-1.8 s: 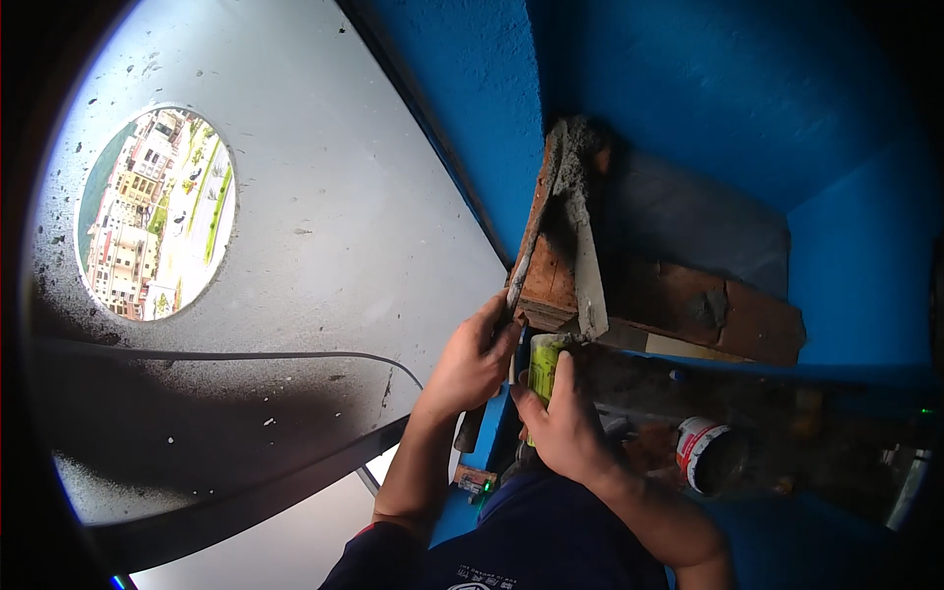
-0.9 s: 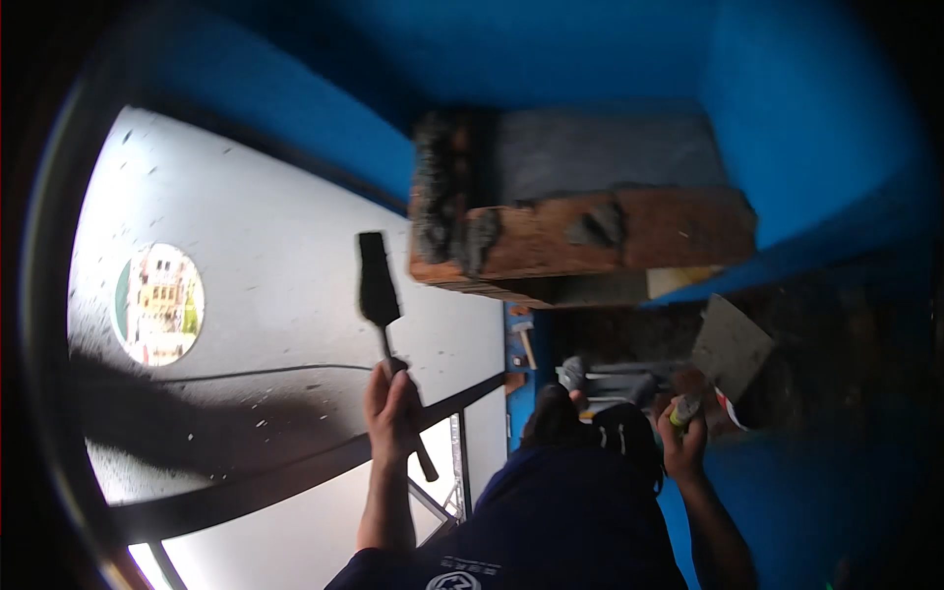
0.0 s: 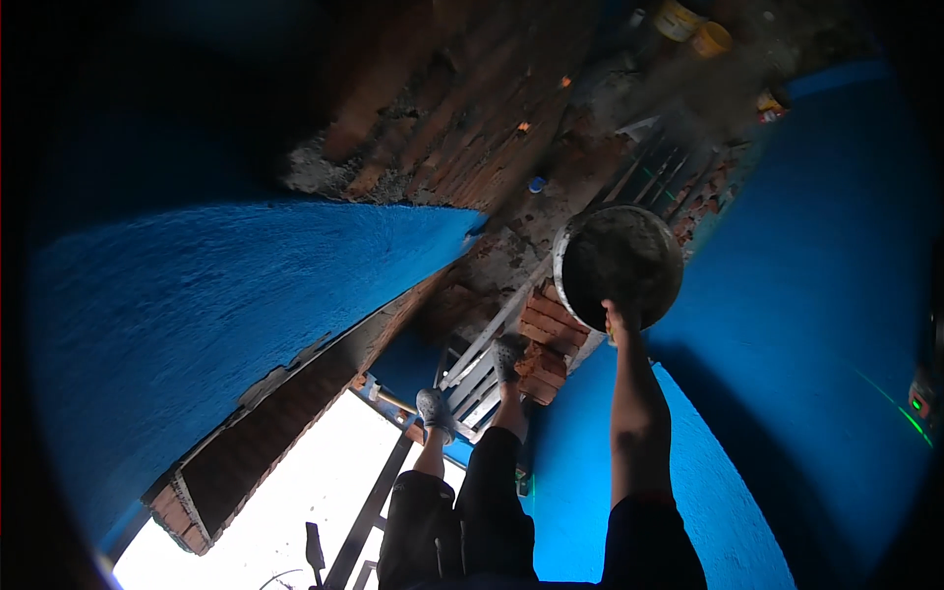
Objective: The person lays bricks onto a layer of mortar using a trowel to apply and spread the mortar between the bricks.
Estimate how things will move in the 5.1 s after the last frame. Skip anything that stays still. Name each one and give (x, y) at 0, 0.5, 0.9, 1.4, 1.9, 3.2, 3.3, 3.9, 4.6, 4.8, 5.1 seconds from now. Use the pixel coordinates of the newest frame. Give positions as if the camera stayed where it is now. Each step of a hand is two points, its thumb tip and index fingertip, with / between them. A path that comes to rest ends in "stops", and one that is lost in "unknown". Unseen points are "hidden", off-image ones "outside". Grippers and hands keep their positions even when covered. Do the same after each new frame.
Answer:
wide trowel with green handle: (617, 283) (630, 293) (620, 357) (183, 548) (161, 522) (655, 311) (658, 298) (620, 288) (642, 349) (578, 436) (283, 576)
narrow metal brick cleaver: (316, 568) (331, 570) (367, 557) (416, 570) (406, 577) (341, 588) outside (319, 585) (368, 561) (369, 553) (383, 550)
left hand: (329, 584)/outside (341, 580)/(337, 584) (376, 569)/(379, 569) (423, 572)/(429, 574) (410, 576)/(418, 581) outside outside outside (369, 571)/(368, 566) (377, 557)/(379, 558) (391, 557)/(394, 559)
right hand: (606, 305)/(608, 311) (620, 338)/(621, 317) (650, 410)/(666, 390) outside/(183, 559) (172, 525)/(157, 523) (652, 355)/(662, 349) (650, 337)/(658, 341) (614, 321)/(616, 334) (648, 406)/(654, 386) (606, 501)/(615, 479) outside

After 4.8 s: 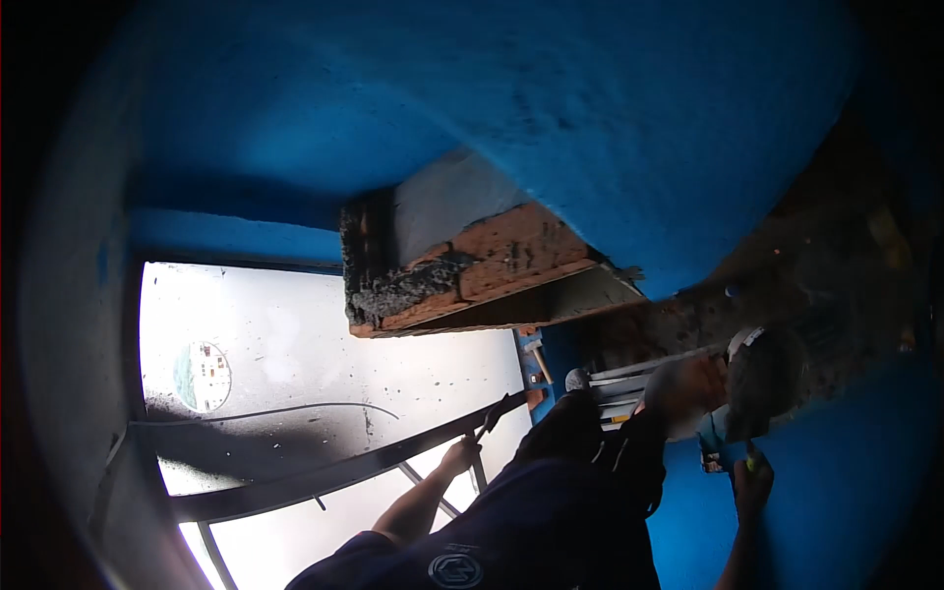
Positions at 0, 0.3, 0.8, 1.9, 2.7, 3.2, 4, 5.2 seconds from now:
wide trowel with green handle: (751, 419) (624, 368) (544, 230) (538, 242) (353, 313) (343, 319) (351, 222) (372, 226)
narrow metal brick cleaver: (478, 438) (475, 447) (461, 445) (470, 447) (477, 443) (485, 446) (373, 378) (387, 403)
left hand: (483, 446)/(478, 448) (477, 456)/(475, 459) (465, 449)/(464, 454) (474, 450)/(475, 454) (483, 445)/(483, 450) (489, 450)/(488, 456) (376, 388)/(385, 383) (389, 417)/(398, 412)
right hand: (741, 465)/(744, 462) (674, 437)/(680, 417) (626, 317)/(598, 268) (563, 365)/(587, 328) (361, 355)/(370, 324) (363, 370)/(358, 338) (372, 228)/(357, 208) (354, 208)/(386, 193)

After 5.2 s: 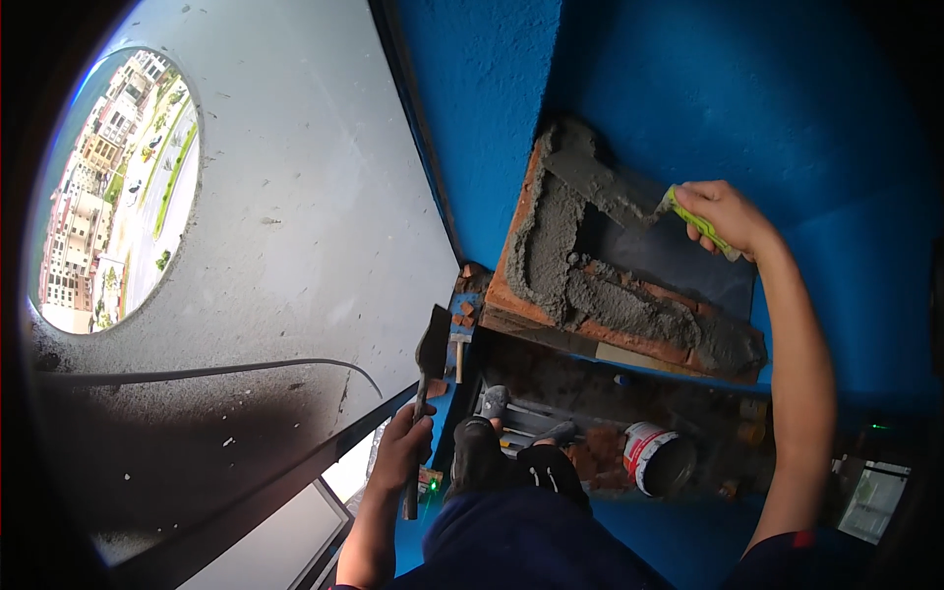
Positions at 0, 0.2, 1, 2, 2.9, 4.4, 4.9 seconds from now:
wide trowel with green handle: (627, 198) (607, 261) (646, 344) (784, 398) (702, 406) (751, 338) (693, 319)
narrow metal brick cleaver: (422, 395) (438, 372) (439, 379) (410, 425) (405, 434) (400, 441) (398, 453)
left hand: (429, 421)/(435, 414) (445, 397)/(452, 388) (445, 397)/(451, 384) (412, 433)/(412, 438) (406, 443)/(405, 448) (402, 455)/(400, 459) (402, 470)/(399, 468)
right hand: (679, 189)/(675, 194) (671, 248)/(664, 268) (685, 407)/(696, 386) (766, 461)/(788, 437) (635, 444)/(649, 432) (758, 406)/(765, 390) (663, 412)/(686, 390)

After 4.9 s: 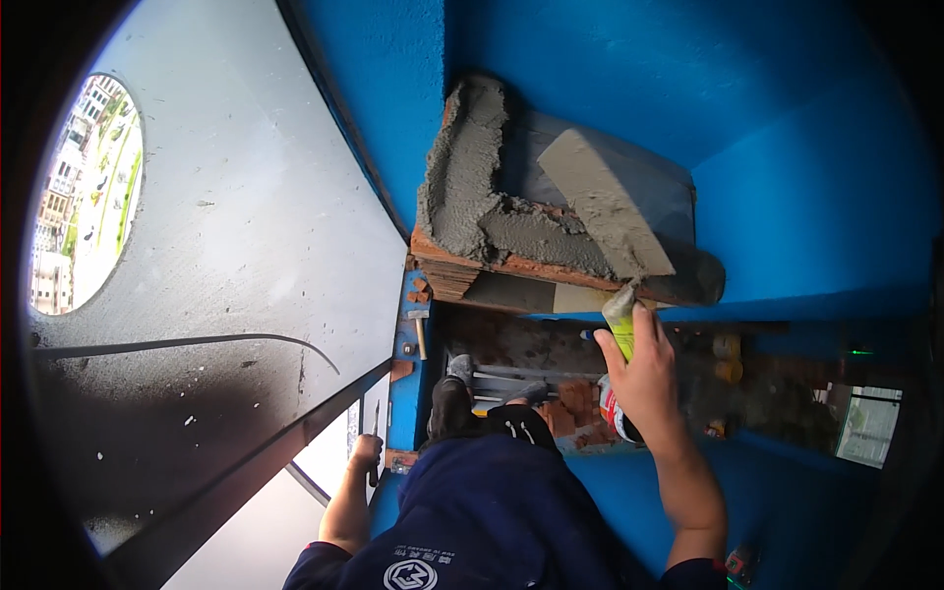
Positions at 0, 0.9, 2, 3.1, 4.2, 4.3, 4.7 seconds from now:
wide trowel with green handle: (619, 236) (668, 314) (714, 313) (524, 284) (676, 325) (617, 305) (445, 292)
narrow metal brick cleaver: (375, 435) (370, 431) (373, 413) (382, 422) (384, 415) (376, 422) (386, 423)
left hand: (381, 452)/(378, 451) (378, 443)/(377, 444) (375, 422)/(375, 425) (383, 435)/(383, 437) (383, 428)/(382, 432) (383, 430)/(381, 434) (392, 441)/(390, 439)
right hand: (607, 335)/(627, 309) (670, 374)/(670, 368) (742, 354)/(720, 358) (532, 357)/(539, 363) (714, 362)/(682, 355) (672, 356)/(634, 353) (508, 340)/(464, 350)

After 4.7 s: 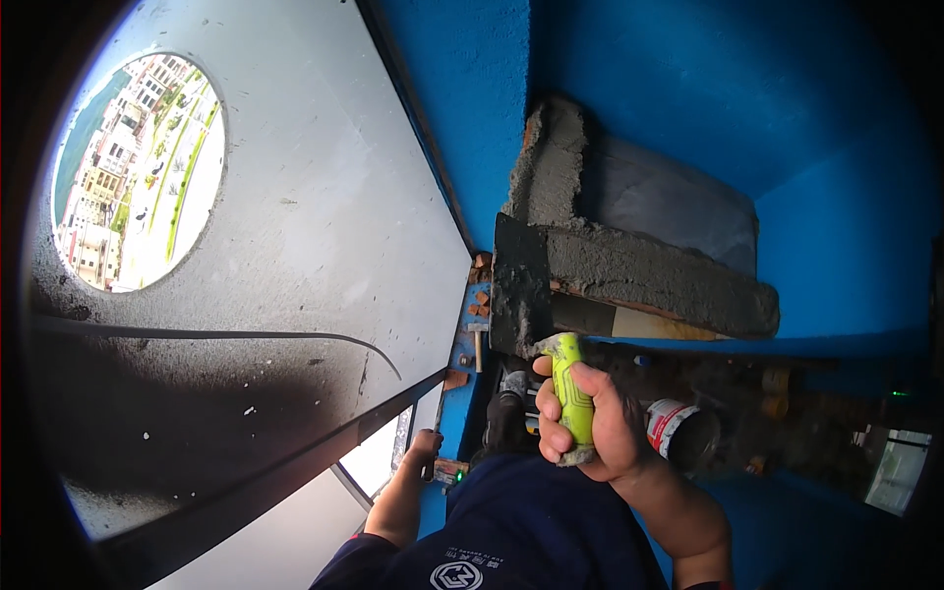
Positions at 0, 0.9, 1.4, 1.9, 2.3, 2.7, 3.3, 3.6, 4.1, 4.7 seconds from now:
wide trowel with green handle: (528, 313) (554, 352) (631, 339) (639, 313) (638, 277) (661, 261) (608, 139) (538, 211) (639, 112) (630, 143)
narrow metal brick cleaver: (435, 431) (435, 433) (438, 434) (455, 386) (475, 307) (492, 271) (443, 318) (451, 342) (440, 378) (450, 374)
left hand: (439, 448)/(437, 446) (441, 456)/(440, 452) (441, 457)/(440, 453) (459, 395)/(464, 396) (487, 312)/(498, 306) (506, 280)/(513, 271) (453, 330)/(462, 321) (462, 360)/(470, 349) (452, 391)/(456, 374) (460, 388)/(467, 375)
right hand: (586, 364)/(541, 370) (602, 402)/(596, 389) (661, 399)/(655, 384) (654, 402)/(633, 391) (649, 369)/(623, 373) (671, 352)/(660, 341) (636, 212)/(650, 180) (533, 177)/(567, 166) (648, 84)/(662, 88) (655, 123)/(661, 134)

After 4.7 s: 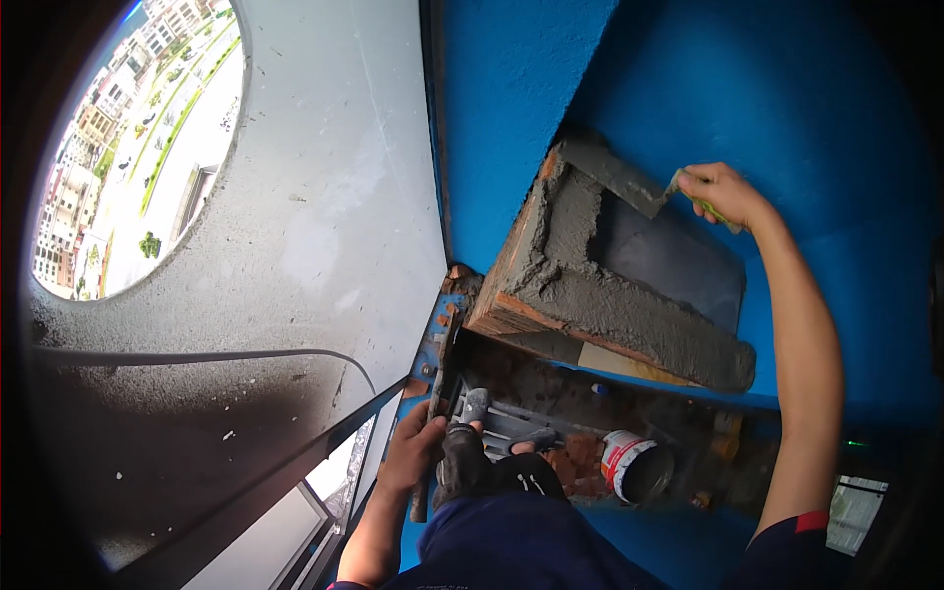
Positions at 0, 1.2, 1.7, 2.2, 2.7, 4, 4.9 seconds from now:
wide trowel with green handle: (634, 184) (688, 360) (637, 516) (644, 475) stops
narrow metal brick cleaver: (437, 401) (418, 425) (532, 436) (593, 476) (565, 509) (551, 507) (527, 479)
red clay brick: hidden hidden hidden (602, 453) (602, 453) (597, 455) (667, 466)
left hand: (447, 417)/(453, 402) (428, 432)/(432, 427) (534, 439)/(534, 442) (600, 478)/(597, 476) (570, 442)/(573, 434) (590, 447)/(599, 447) (658, 446)/(652, 454)
right hand: (680, 180)/(680, 190) (743, 393)/(737, 394) (665, 533)/(661, 538) (593, 489)/(580, 481) (558, 504)/(553, 508) (557, 503)/(556, 504) (544, 476)/(537, 478)

